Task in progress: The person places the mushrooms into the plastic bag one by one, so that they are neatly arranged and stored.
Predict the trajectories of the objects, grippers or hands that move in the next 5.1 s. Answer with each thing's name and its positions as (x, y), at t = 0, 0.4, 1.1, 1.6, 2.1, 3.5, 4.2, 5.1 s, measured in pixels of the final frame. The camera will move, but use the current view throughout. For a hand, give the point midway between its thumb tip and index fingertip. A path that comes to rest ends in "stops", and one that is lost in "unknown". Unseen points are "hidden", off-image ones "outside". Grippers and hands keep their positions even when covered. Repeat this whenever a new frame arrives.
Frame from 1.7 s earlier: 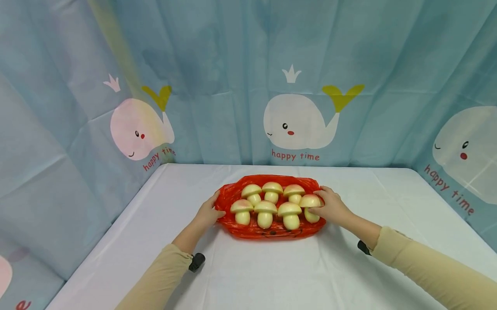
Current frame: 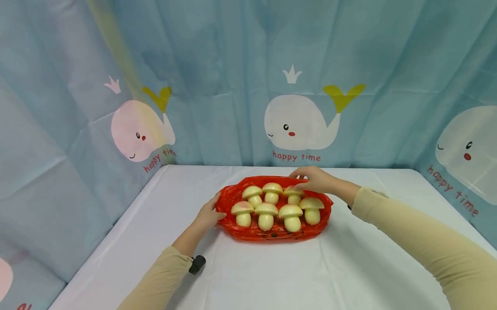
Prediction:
right hand: (287, 185) (274, 191) (271, 189) (285, 193) (289, 194) (271, 190) (258, 190) (239, 193)

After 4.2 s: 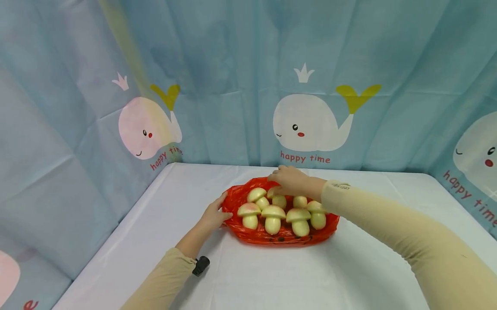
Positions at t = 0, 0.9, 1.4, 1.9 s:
right hand: (266, 192) (246, 194) (265, 196) unknown

